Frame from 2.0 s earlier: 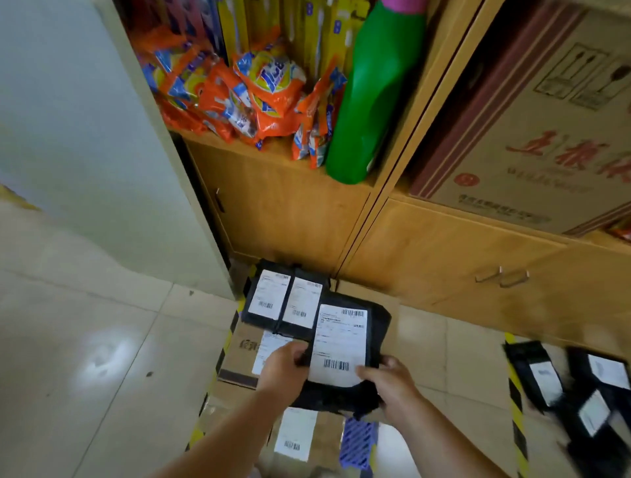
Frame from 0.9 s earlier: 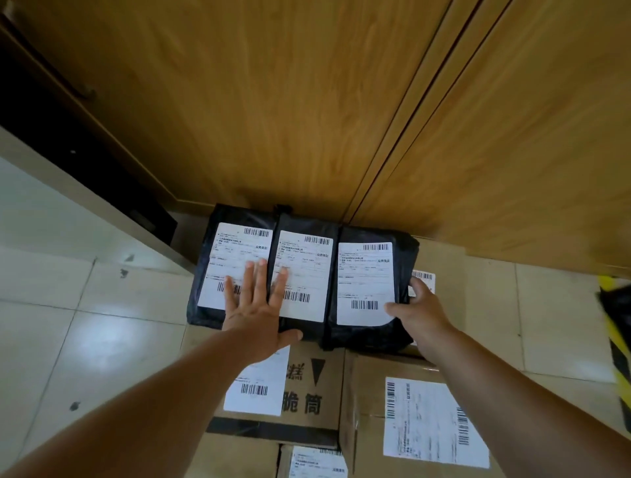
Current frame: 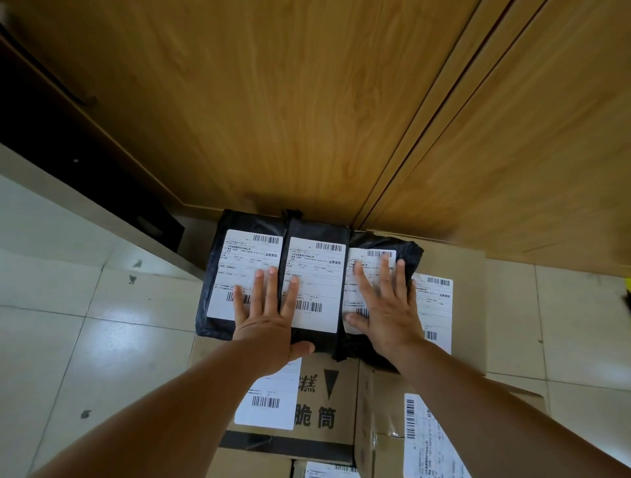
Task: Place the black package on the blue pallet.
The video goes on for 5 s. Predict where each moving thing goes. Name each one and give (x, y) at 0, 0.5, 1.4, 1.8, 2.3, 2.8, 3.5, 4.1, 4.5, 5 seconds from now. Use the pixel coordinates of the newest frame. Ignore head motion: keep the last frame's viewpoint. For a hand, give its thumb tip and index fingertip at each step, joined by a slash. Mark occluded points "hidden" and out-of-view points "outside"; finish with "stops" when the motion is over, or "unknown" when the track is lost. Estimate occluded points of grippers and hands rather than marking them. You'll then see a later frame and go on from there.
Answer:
black package with white label: (377, 293) (380, 295) (388, 300) (388, 300) (388, 300) (388, 300) hidden hidden hidden hidden

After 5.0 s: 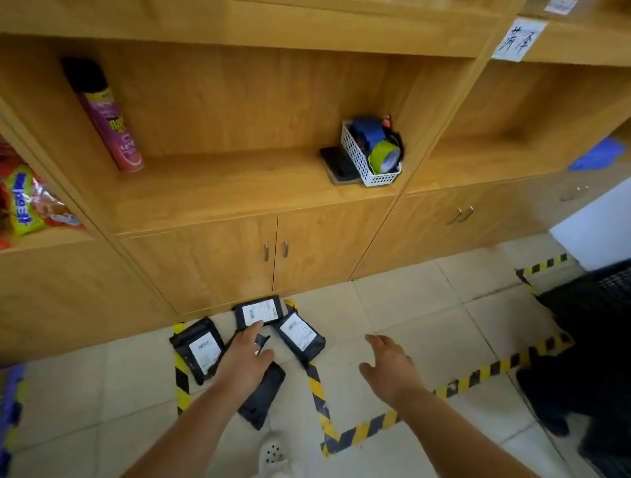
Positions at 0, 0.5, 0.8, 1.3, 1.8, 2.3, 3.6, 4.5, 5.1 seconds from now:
black package with white label: (300, 334) (300, 334) (300, 334) (300, 334) (300, 334) (299, 333) (296, 318) (259, 255) (277, 259)
left hand: (269, 347)/(260, 318) (278, 311)/(268, 292) (279, 318)/(269, 303) (283, 330)/(278, 316) (291, 327)/(284, 309) (292, 329)/(282, 312) (295, 334)/(284, 299) (247, 276)/(207, 243) (280, 285)/(226, 267)
right hand: (361, 358)/(366, 329) (341, 324)/(338, 307) (329, 321)/(326, 306) (309, 340)/(310, 324) (308, 346)/(324, 337) (308, 344)/(318, 338) (311, 316)/(316, 313) (282, 223)/(297, 213) (292, 196)/(304, 179)

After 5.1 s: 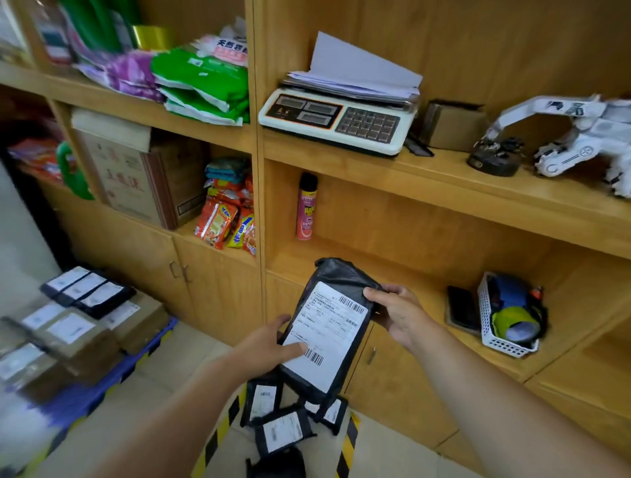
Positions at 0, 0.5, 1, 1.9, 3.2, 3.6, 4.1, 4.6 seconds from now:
black package with white label: (326, 332) (267, 377) (30, 423) outside outside outside (41, 270) (104, 288)
left hand: (311, 346)/(294, 317) (249, 400)/(227, 384) outside/(12, 425) outside outside outside (4, 265)/(28, 260) (59, 289)/(76, 276)
right hand: (359, 294)/(376, 288) (283, 372)/(303, 346) (68, 416)/(109, 395) outside outside outside (37, 275)/(53, 276) (98, 292)/(112, 292)

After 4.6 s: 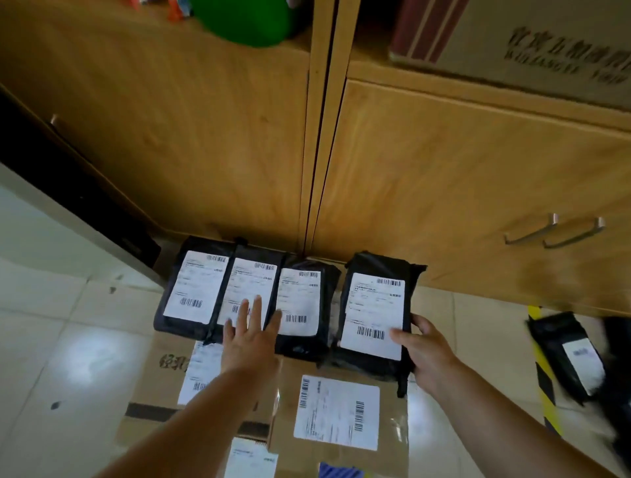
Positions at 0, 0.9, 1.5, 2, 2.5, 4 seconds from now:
black package with white label: (376, 314) (357, 315) stops
left hand: (272, 347)/(277, 300) (277, 336)/(288, 296) (318, 339)/(322, 292) (274, 321)/(253, 275) (261, 313)/(232, 275) unknown
right hand: (386, 334)/(396, 316) (350, 324)/(364, 286) (323, 339)/(337, 293) (313, 330)/(313, 286) (291, 337)/(289, 296) unknown

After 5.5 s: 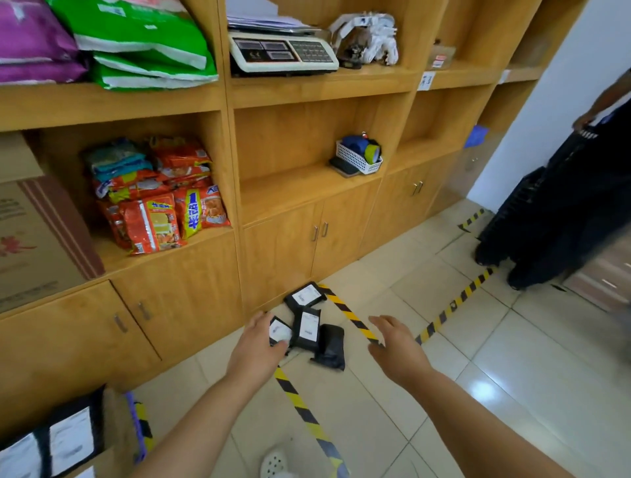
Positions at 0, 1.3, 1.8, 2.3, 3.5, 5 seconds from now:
black package with white label: (308, 328) (308, 328) (308, 328) (308, 328) (303, 306) (318, 217)
left hand: (283, 337)/(270, 308) (324, 252)/(317, 248) (310, 293)/(302, 287) (299, 327)/(291, 321) (305, 318)/(293, 309) (320, 230)/(310, 216)
right hand: (371, 339)/(370, 312) (370, 243)/(362, 239) (338, 288)/(333, 287) (318, 320)/(317, 317) (310, 303)/(310, 299) (331, 212)/(320, 200)

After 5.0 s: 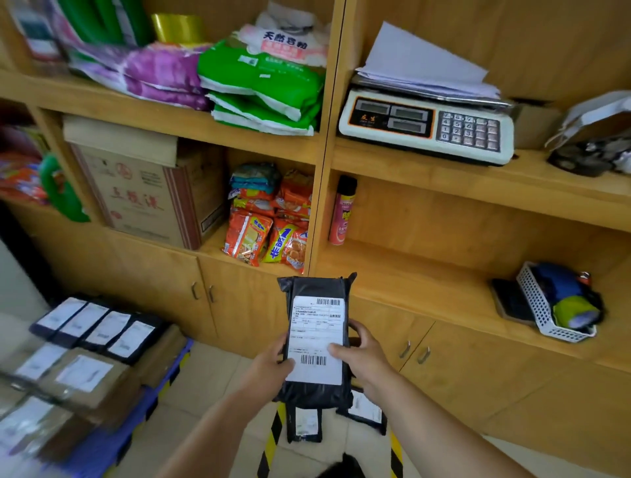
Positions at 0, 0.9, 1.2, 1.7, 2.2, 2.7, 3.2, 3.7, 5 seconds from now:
black package with white label: (317, 340) outside outside outside outside outside outside outside outside
left hand: (293, 358)/(300, 331) outside outside outside outside outside outside outside outside
right hand: (328, 349)/(341, 322) outside/(136, 457) outside outside outside outside outside outside outside

